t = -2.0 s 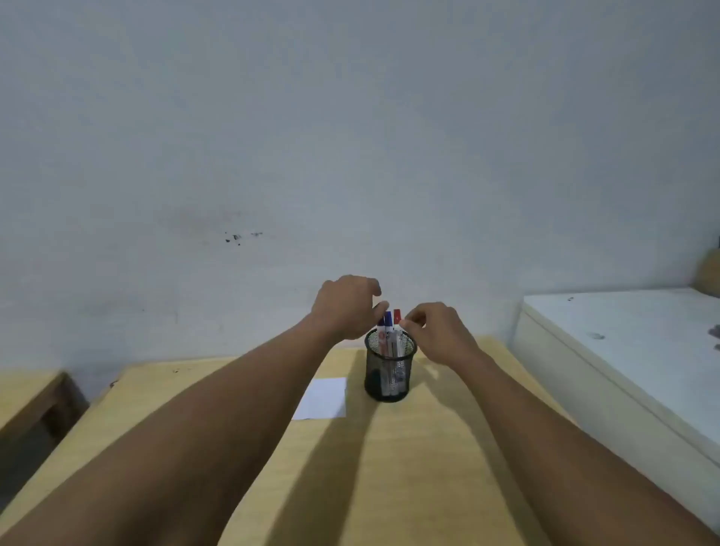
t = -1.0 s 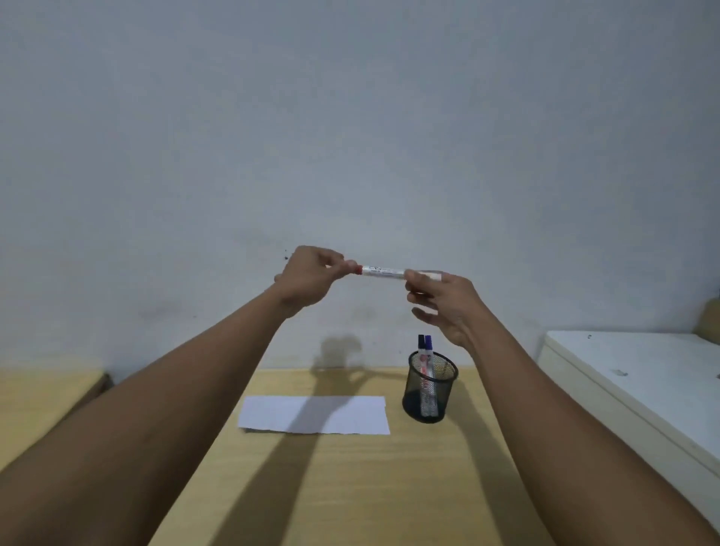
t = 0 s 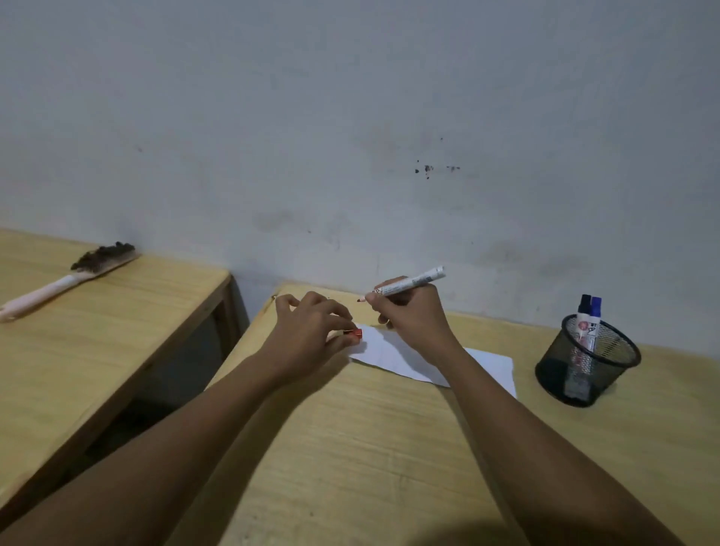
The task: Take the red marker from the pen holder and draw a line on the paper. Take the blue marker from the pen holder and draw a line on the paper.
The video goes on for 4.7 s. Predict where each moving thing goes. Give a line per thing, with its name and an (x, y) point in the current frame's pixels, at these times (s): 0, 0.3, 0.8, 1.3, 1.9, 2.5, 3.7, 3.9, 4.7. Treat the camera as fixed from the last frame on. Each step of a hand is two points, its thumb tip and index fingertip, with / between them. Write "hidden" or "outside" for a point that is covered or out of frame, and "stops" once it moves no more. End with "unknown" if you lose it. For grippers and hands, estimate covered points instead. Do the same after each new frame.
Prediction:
red marker: (405, 285) (403, 303) (392, 308) (393, 306) (391, 306) (440, 283) outside outside (602, 345)
red marker cap: (356, 334) (357, 352) (353, 355) (352, 357) (353, 357) (357, 342) outside outside (607, 307)
left hand: (359, 334)/(358, 331) (358, 351)/(361, 348) (353, 350)/(356, 343) (353, 355)/(356, 342) (353, 355)/(356, 343) (361, 342)/(363, 334) outside outside (601, 296)/(584, 298)
right hand: (370, 297)/(375, 299) (371, 315)/(378, 319) (361, 320)/(364, 328) (361, 318)/(363, 324) (357, 322)/(361, 334) (398, 291)/(399, 292) (718, 266)/outside (696, 274)/(718, 273) (626, 317)/(614, 309)

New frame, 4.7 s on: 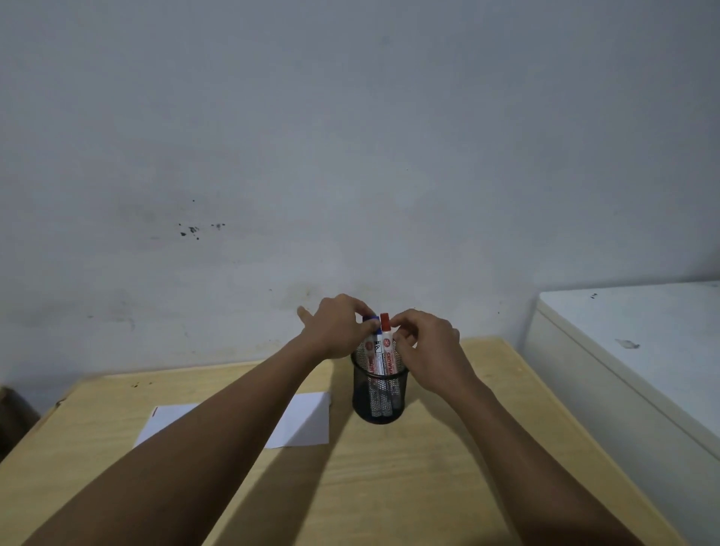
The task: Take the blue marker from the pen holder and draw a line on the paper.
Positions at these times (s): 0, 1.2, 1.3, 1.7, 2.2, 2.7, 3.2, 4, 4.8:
blue marker: (375, 360) (302, 256) (273, 259) (193, 313) (197, 376) (206, 381) (204, 382) (210, 373) (269, 319)
blue marker cap: (370, 321) (225, 277) (196, 285) (93, 365) (133, 440) (137, 449) (139, 450) (137, 450) (151, 367)
left hand: (378, 314)/(372, 318) (237, 278)/(238, 283) (198, 281)/(213, 300) (99, 361)/(103, 375) (137, 435)/(150, 427) (137, 445)/(152, 429) (138, 448)/(153, 430) (135, 448)/(151, 430) (156, 366)/(197, 338)
right hand: (397, 328)/(389, 323) (268, 243)/(261, 268) (232, 250)/(226, 274) (152, 316)/(156, 326) (160, 396)/(166, 394) (167, 397)/(168, 402) (164, 397)/(165, 402) (172, 385)/(170, 390) (218, 327)/(215, 345)

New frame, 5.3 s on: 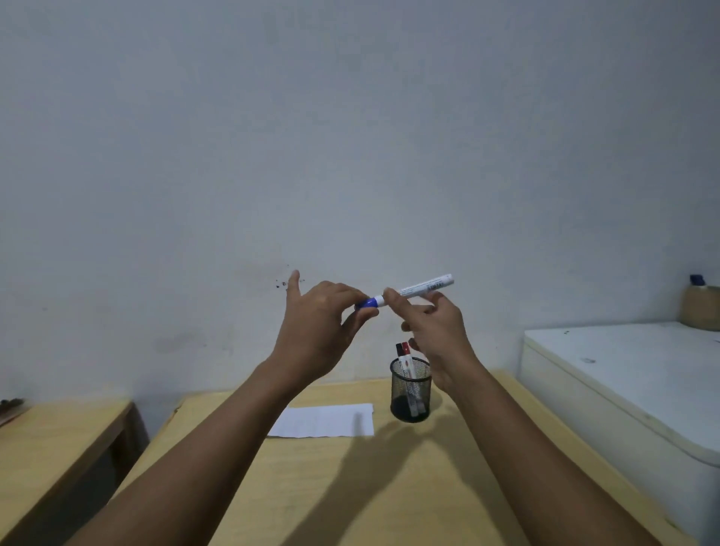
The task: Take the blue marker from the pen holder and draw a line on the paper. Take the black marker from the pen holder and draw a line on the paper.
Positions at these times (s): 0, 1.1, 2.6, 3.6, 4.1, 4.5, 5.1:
blue marker: (407, 292) (420, 352) hidden (415, 372) stops
black marker: (407, 377) (407, 377) (368, 292) (286, 351) (289, 386) stops
blue marker cap: (367, 304) (417, 330) hidden (409, 346) stops
black marker cap: (402, 349) (402, 349) (326, 305) (236, 377) (238, 430) (243, 430) (245, 433)
left hand: (374, 307)/(368, 304) (408, 345)/(396, 332) (330, 306)/(329, 309) (236, 373)/(240, 383) (238, 423)/(245, 425) (241, 424)/(249, 424) (241, 429)/(249, 422)
right hand: (384, 291)/(402, 290) (416, 349)/(414, 320) (345, 290)/(343, 303) (266, 356)/(263, 364) (263, 392)/(264, 398) stops

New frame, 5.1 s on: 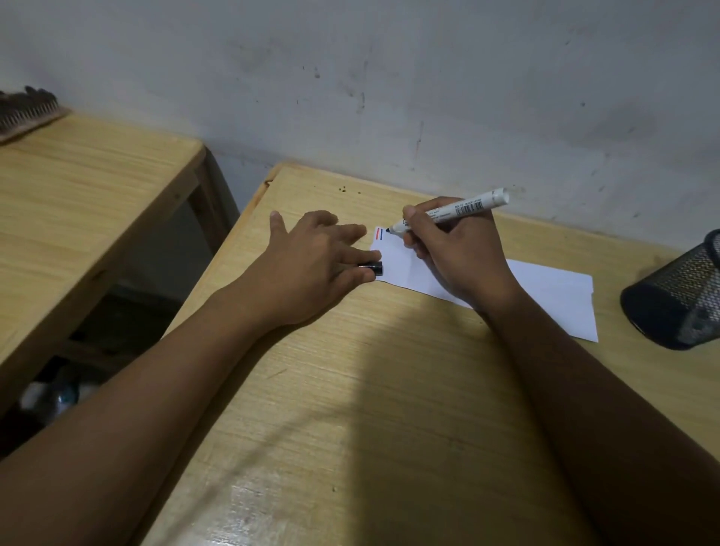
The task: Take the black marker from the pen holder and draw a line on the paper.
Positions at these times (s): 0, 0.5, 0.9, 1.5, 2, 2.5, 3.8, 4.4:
black marker: (450, 212) (448, 212) (450, 213) (562, 177) outside hidden outside outside
black marker cap: (374, 268) (374, 270) (374, 270) (375, 253) outside hidden outside outside
left hand: (372, 267)/(380, 249) (371, 268)/(380, 247) (371, 268)/(380, 248) (379, 256)/(387, 238) outside unknown
right hand: (408, 209)/(404, 224) (407, 210)/(403, 223) (406, 215)/(403, 231) (501, 166)/(494, 178) outside unknown

